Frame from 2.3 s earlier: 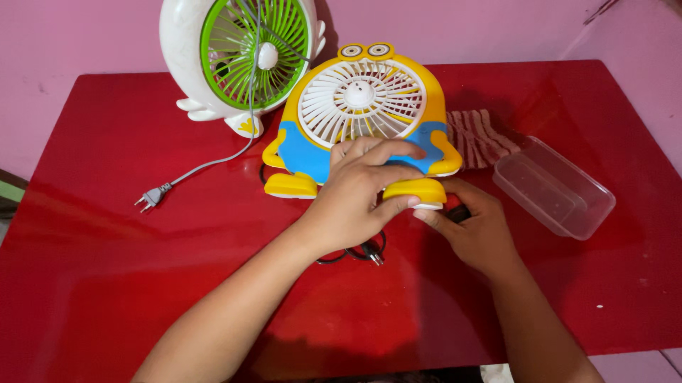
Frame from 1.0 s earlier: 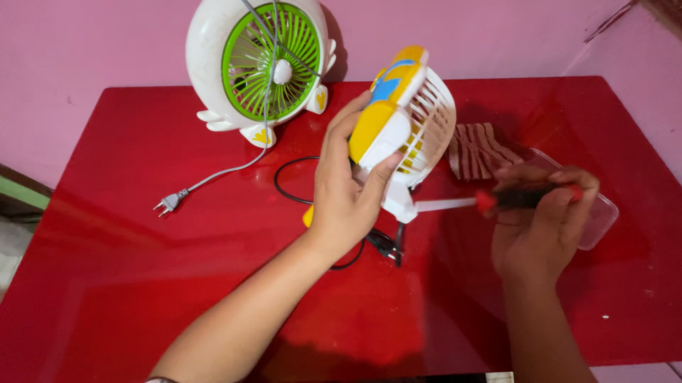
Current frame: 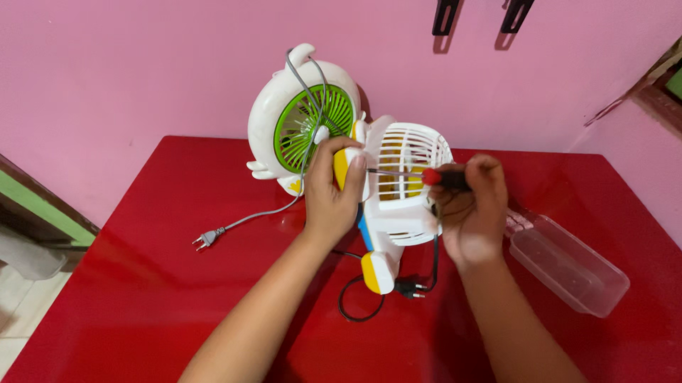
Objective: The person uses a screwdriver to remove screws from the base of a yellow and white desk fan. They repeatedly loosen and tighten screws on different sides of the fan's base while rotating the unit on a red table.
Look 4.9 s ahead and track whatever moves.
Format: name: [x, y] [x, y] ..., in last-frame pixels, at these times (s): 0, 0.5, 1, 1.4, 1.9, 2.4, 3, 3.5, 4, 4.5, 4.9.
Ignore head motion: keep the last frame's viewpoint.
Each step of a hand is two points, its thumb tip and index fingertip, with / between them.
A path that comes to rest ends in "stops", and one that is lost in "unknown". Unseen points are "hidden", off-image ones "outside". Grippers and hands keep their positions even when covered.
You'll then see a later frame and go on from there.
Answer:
yellow, blue and white desk fan: [392, 194] [407, 187] [408, 188] [407, 187] [404, 184] [404, 181] [404, 180] [402, 188] stops
red and black screwdriver: [437, 178] [455, 183] [452, 181] [445, 182] [442, 178] [442, 178] [453, 176] [469, 178] [474, 181] stops
left hand: [360, 156]/[354, 144] [372, 137]/[382, 141] [372, 140]/[380, 144] [373, 140]/[376, 140] [368, 141]/[371, 139] [369, 140]/[370, 139] [385, 141]/[374, 137] [398, 149]/[376, 148] [402, 153]/[376, 155] [402, 156]/[377, 155] [406, 160]/[380, 156]
right hand: [475, 167]/[473, 164] [477, 184]/[490, 174] [473, 181]/[490, 177] [460, 199]/[466, 182] [464, 187]/[472, 165] [466, 182]/[464, 169] [472, 189]/[478, 168] [488, 188]/[493, 173] [493, 187]/[504, 165] [489, 196]/[505, 173] [494, 195]/[506, 173]

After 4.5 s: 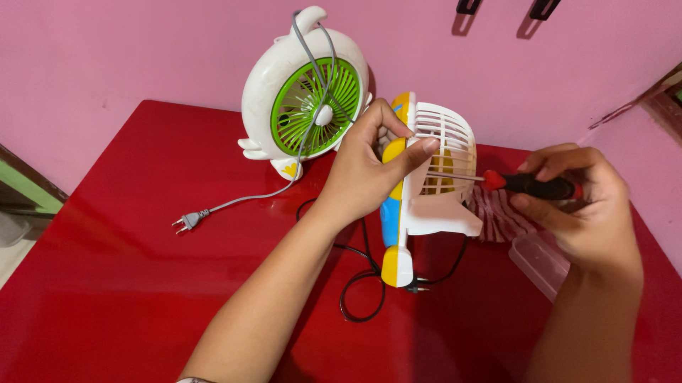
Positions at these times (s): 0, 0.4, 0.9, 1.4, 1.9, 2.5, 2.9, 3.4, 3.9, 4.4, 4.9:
left hand: [433, 144]/[403, 141] [438, 149]/[406, 142] [446, 155]/[409, 145] [449, 160]/[412, 151] [448, 162]/[410, 151] stops
right hand: [517, 196]/[540, 173] [523, 196]/[541, 173] [525, 187]/[539, 164] [519, 195]/[535, 167] [518, 202]/[539, 169] [520, 196]/[547, 170] [528, 184]/[540, 164] [522, 202]/[545, 175] [525, 204]/[549, 176] [520, 199]/[545, 171] [535, 186]/[532, 172]

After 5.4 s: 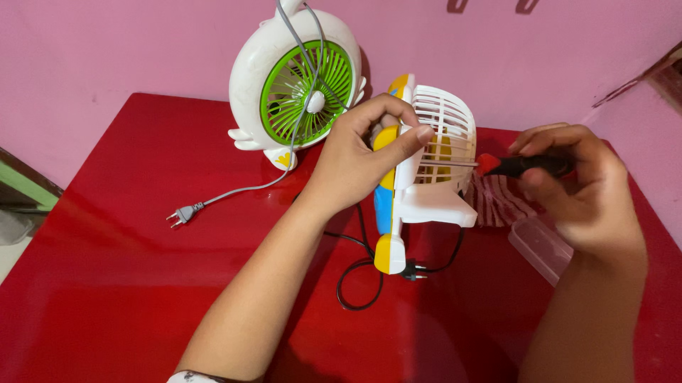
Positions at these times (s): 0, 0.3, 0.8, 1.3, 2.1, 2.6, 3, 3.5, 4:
right hand: [523, 167]/[529, 150] [520, 165]/[524, 150] [514, 172]/[526, 147] [516, 173]/[530, 146] [516, 188]/[530, 159] [526, 178]/[526, 157] [526, 171]/[525, 148] [517, 171]/[529, 136] [518, 172]/[525, 144]

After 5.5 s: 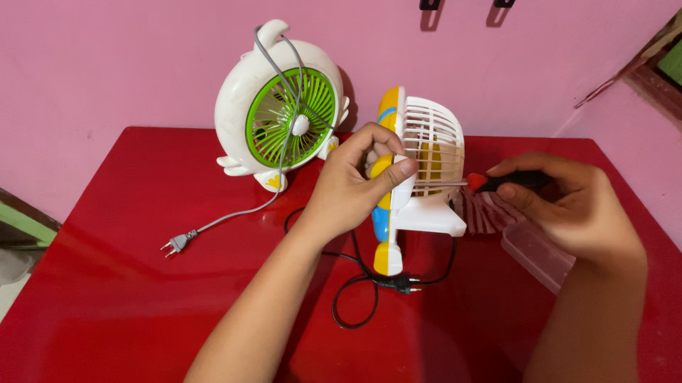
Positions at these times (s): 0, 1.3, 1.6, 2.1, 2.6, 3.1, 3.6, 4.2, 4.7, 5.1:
left hand: [414, 168]/[400, 157] [393, 179]/[406, 151] [392, 182]/[398, 153] [389, 181]/[395, 150] [391, 181]/[395, 149] [389, 181]/[393, 147] stops
right hand: [501, 192]/[498, 173] [497, 194]/[487, 176] [494, 194]/[486, 176] [494, 195]/[485, 178] [496, 198]/[489, 176] [503, 202]/[499, 168] [513, 182]/[499, 172] [497, 197]/[497, 166] [499, 196]/[501, 171] [510, 199]/[513, 174]

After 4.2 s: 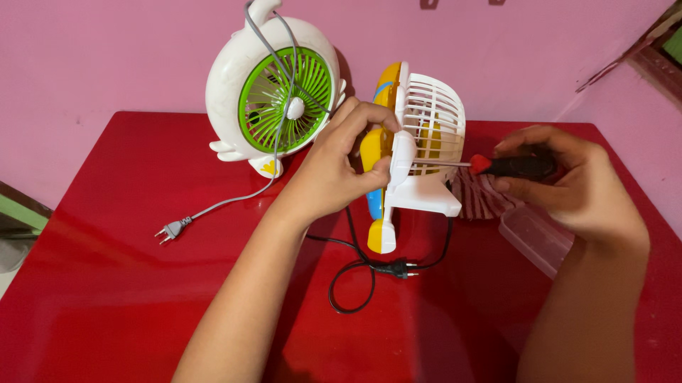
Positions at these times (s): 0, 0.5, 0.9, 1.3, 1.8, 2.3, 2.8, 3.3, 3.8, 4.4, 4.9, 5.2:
yellow, blue and white desk fan: [410, 152] [409, 152] [409, 153] [410, 152] [410, 152] [410, 152] [411, 152] [426, 144] [433, 141] [431, 143] [431, 144] [425, 144]
red and black screwdriver: [486, 165] [485, 164] [495, 166] [497, 167] [499, 167] [504, 166] [518, 167] [596, 198] [593, 217] [589, 213] [620, 157] [574, 160]
small dark screw: hidden hidden [414, 164] [415, 164] [415, 164] [422, 161] [436, 162] [515, 189] [533, 220] [527, 226] hidden hidden
left hand: [389, 167]/[392, 129] [386, 166]/[389, 130] [387, 166]/[390, 129] [386, 165]/[388, 128] [385, 165]/[388, 129] [386, 164]/[389, 126] [387, 165]/[392, 126] [404, 158]/[407, 125] [404, 157]/[412, 123] [404, 158]/[413, 124] [405, 156]/[414, 122] [396, 158]/[405, 121]
right hand: [500, 183]/[501, 151] [502, 183]/[504, 157] [513, 186]/[517, 159] [513, 185]/[515, 160] [518, 185]/[520, 158] [521, 184]/[527, 156] [536, 188]/[541, 160] [616, 212]/[616, 193] [610, 221]/[607, 215] [598, 209]/[618, 196] [633, 156]/[670, 137] [608, 153]/[636, 132]

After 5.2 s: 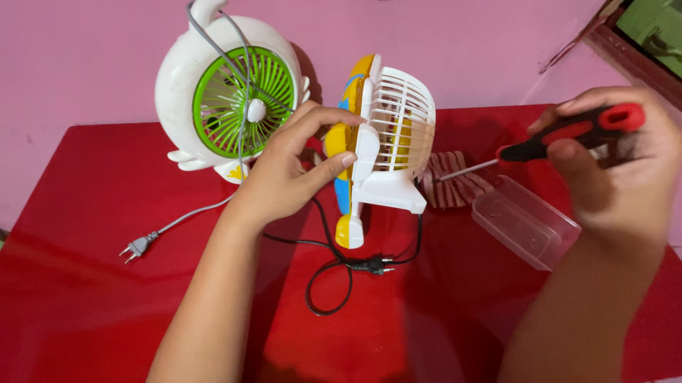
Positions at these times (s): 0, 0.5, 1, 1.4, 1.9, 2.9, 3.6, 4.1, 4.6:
yellow, blue and white desk fan: [379, 145] [351, 151] [324, 159] [311, 172] [287, 199] [277, 207] [282, 207] stops
red and black screwdriver: [522, 152] [457, 176] [392, 217] [388, 215] [365, 233] [346, 250] stops
left hand: [353, 160]/[358, 123] [317, 166]/[329, 122] [300, 200]/[279, 150] [287, 221]/[261, 183] [253, 270]/[230, 249] [255, 278]/[223, 244] [328, 300]/[321, 264] [333, 280]/[338, 258] [333, 280]/[339, 259]
right hand: [551, 143]/[577, 122] [469, 174]/[480, 141] [398, 223]/[396, 202] [395, 216]/[393, 199] [368, 240]/[368, 218] [353, 251]/[348, 235] [340, 256]/[354, 233] [351, 264]/[346, 242] [337, 264]/[338, 234]

